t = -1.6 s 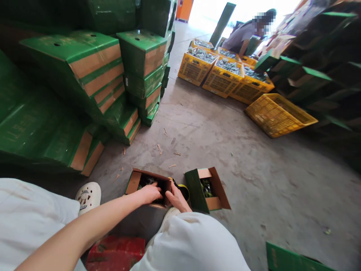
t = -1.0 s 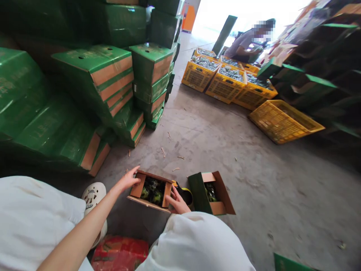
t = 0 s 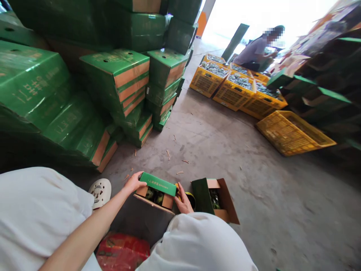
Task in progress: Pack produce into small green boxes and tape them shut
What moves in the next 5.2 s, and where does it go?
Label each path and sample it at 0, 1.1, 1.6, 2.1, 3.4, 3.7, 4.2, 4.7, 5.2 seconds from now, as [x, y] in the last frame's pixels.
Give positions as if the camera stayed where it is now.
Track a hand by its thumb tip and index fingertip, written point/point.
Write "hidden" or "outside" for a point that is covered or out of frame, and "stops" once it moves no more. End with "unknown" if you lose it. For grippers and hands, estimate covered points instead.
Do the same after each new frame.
yellow tape dispenser: [189, 199] [189, 199] [189, 199] [189, 199] [185, 195] [184, 186] [164, 184] [161, 184] [156, 181]
left hand: [146, 184]/[145, 172] [154, 192]/[160, 177] [156, 204]/[161, 178] [157, 202]/[160, 179] [155, 204]/[160, 180] [155, 205]/[160, 180] [156, 203]/[160, 183] [156, 200]/[160, 180] [151, 198]/[158, 181]
right hand: [175, 196]/[176, 181] [163, 196]/[162, 181] [160, 205]/[164, 182] [160, 203]/[162, 183] [176, 196]/[180, 199] [184, 186]/[186, 193] [162, 182]/[163, 187] [159, 180]/[159, 185] [153, 178]/[158, 185]

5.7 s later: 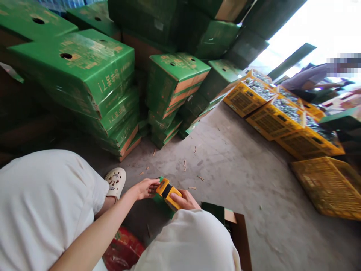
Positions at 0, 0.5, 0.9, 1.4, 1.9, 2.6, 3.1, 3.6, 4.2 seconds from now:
small green cardboard box: [165, 199] [165, 199] [165, 199] [165, 197] [166, 198] [171, 199] [172, 201] stops
yellow tape dispenser: [170, 194] [171, 195] [172, 197] [172, 196] [173, 199] [175, 201] [190, 214] [188, 216] [204, 234]
left hand: [161, 179]/[159, 185] [158, 177]/[154, 180] [151, 174]/[148, 177] [154, 181]/[151, 177] [156, 179]/[154, 172] [157, 210]/[168, 180] [156, 209]/[167, 181] [163, 217]/[177, 191] [166, 214]/[179, 195]
right hand: [170, 193]/[174, 201] [171, 194]/[178, 203] [171, 195]/[181, 204] [171, 195]/[180, 204] [172, 197]/[181, 205] [171, 200]/[180, 208] [189, 216]/[200, 226] [185, 217]/[195, 222] [204, 238]/[216, 246]

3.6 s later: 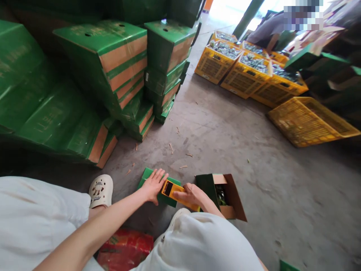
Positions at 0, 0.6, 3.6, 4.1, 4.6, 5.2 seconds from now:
small green cardboard box: [159, 187] [160, 188] [157, 185] [157, 185] [158, 180] [163, 189]
yellow tape dispenser: [177, 193] [195, 204] hidden hidden [179, 195] [181, 194]
left hand: [158, 203]/[166, 174] [160, 198]/[169, 177] [147, 169]/[145, 172] [149, 171]/[147, 174] [160, 188]/[154, 170] [158, 196]/[152, 170]
right hand: [175, 195]/[186, 196] [196, 207]/[208, 209] unknown

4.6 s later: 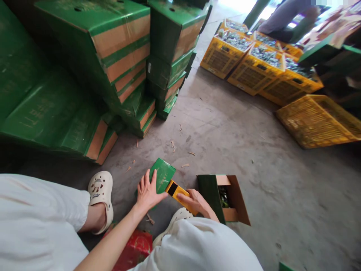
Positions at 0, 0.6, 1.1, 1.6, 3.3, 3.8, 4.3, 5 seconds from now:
small green cardboard box: [159, 179] [163, 188] [161, 188] [156, 185] [155, 177] [153, 175] stops
yellow tape dispenser: [180, 196] [184, 197] [188, 201] [192, 204] hidden [183, 200] [180, 199] [177, 197]
left hand: [161, 188]/[155, 168] [158, 196]/[153, 169] [153, 190]/[149, 167] [147, 182]/[145, 168] [154, 187]/[151, 164] [149, 183]/[148, 161] [149, 180]/[147, 158] [155, 171]/[149, 154]

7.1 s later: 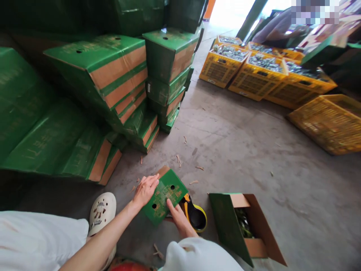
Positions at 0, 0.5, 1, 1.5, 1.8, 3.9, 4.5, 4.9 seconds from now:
small green cardboard box: [162, 195] [216, 141] [85, 12] [75, 15] stops
small green cardboard box: [244, 226] [244, 226] [244, 226] [244, 226] [252, 238] [161, 214] [161, 217] [161, 213]
left hand: [157, 180]/[161, 175] [190, 179]/[220, 92] outside [146, 136]/[155, 114] [156, 197]/[170, 196] [157, 197]/[153, 188] [152, 201]/[152, 189] [149, 200]/[152, 189]

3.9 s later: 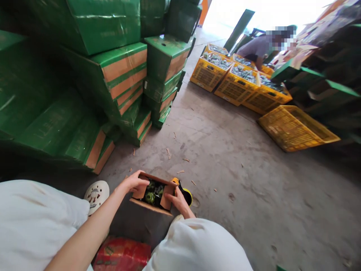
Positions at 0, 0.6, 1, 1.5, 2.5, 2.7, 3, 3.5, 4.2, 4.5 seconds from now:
yellow tape dispenser: [183, 193] [183, 193] [183, 193] [183, 193] [180, 189] [181, 189] [183, 184] [152, 187] [147, 190] [146, 188]
left hand: [150, 180]/[146, 175] [146, 184]/[145, 175] [143, 185]/[145, 175] [142, 188]/[150, 175] [150, 206]/[155, 182] [150, 205]/[156, 182] [150, 205]/[156, 182] [152, 205]/[154, 189] [143, 179]/[142, 182] [143, 177]/[142, 181]
right hand: [166, 195]/[168, 182] [172, 199]/[168, 184] [156, 210]/[159, 188] [161, 195]/[156, 183] [178, 190]/[182, 191] [174, 195]/[180, 197] [184, 184]/[186, 192] [154, 186]/[161, 192] stops

